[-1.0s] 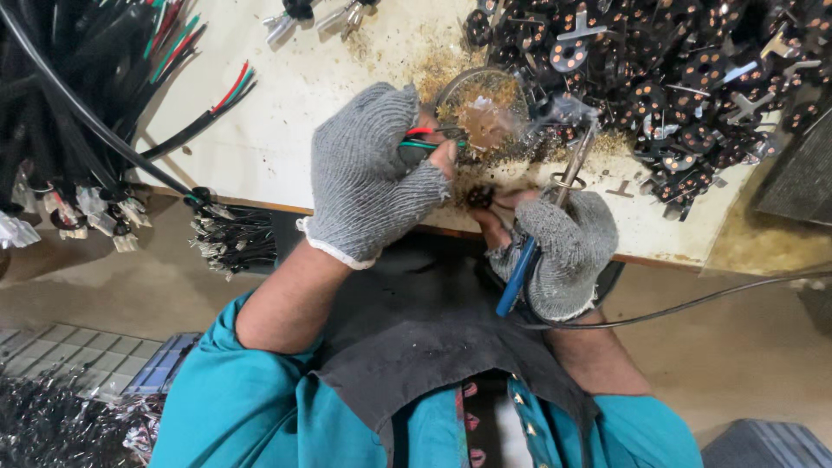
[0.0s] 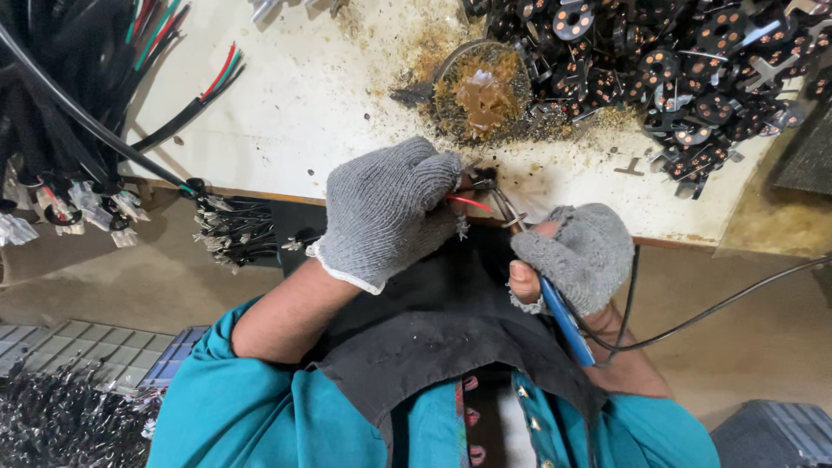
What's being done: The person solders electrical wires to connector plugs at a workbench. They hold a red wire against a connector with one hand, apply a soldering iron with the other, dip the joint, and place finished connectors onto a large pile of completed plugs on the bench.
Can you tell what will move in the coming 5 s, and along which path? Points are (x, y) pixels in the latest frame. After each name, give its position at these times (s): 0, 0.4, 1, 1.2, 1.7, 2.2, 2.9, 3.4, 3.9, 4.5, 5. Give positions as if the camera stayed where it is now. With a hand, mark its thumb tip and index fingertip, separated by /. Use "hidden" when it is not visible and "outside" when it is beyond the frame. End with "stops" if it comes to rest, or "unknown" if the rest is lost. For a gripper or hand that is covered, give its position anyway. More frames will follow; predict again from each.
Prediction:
blue-handled soldering iron: (536, 266) (532, 264) (524, 263) (535, 268) (519, 264) (528, 266) (573, 199) (597, 219) (602, 225) (599, 226) (596, 227)
black cable with red and green wires: (455, 199) (455, 197) (458, 196) (458, 196) (457, 197) (457, 196) (460, 197) (451, 212) (462, 213) (468, 218) (464, 221)
left hand: (457, 214)/(453, 187) (458, 210)/(453, 183) (464, 212)/(451, 181) (460, 214)/(450, 183) (464, 214)/(454, 181) (465, 213)/(455, 177) (470, 213)/(454, 181) (468, 227)/(462, 196) (472, 227)/(472, 212) (473, 242)/(465, 218) (478, 239)/(471, 224)
right hand: (505, 262)/(516, 246) (507, 248)/(518, 255) (498, 256)/(511, 251) (509, 263)/(518, 242) (500, 259)/(520, 269) (510, 250)/(531, 267) (506, 199)/(540, 169) (506, 211)/(519, 204) (505, 222)/(521, 211) (504, 229)/(519, 218) (504, 233)/(516, 221)

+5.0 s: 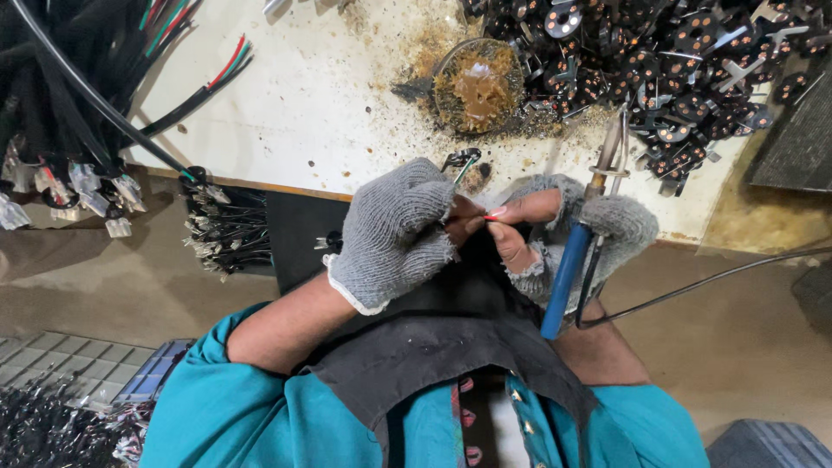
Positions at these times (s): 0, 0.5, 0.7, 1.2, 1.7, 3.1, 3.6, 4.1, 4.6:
blue-handled soldering iron: (585, 221) (575, 219) (613, 239) (591, 222) (586, 217) (534, 197) (525, 245) (514, 259) (508, 260)
black cable with red and green wires: (458, 214) (450, 217) (390, 187) (400, 96) (404, 98) (437, 183) (446, 177) stops
round black connector plug: (463, 161) (451, 156) (387, 111) (411, 24) (409, 23) (464, 168) (465, 168) (474, 169) (476, 169)
left hand: (471, 231)/(465, 215) (470, 235)/(451, 219) (452, 169)/(422, 178) (438, 109)/(415, 101) (436, 110)/(414, 111) (450, 195)/(442, 176) (450, 192)/(443, 182) (457, 190)/(448, 172) (461, 197)/(451, 175)
right hand: (496, 228)/(508, 217) (493, 228)/(515, 216) (549, 199)/(531, 181) (516, 187)/(525, 182) (513, 183)/(521, 183) (479, 190)/(491, 178) (480, 264)/(506, 204) (493, 254)/(495, 236) (490, 231)/(502, 264)

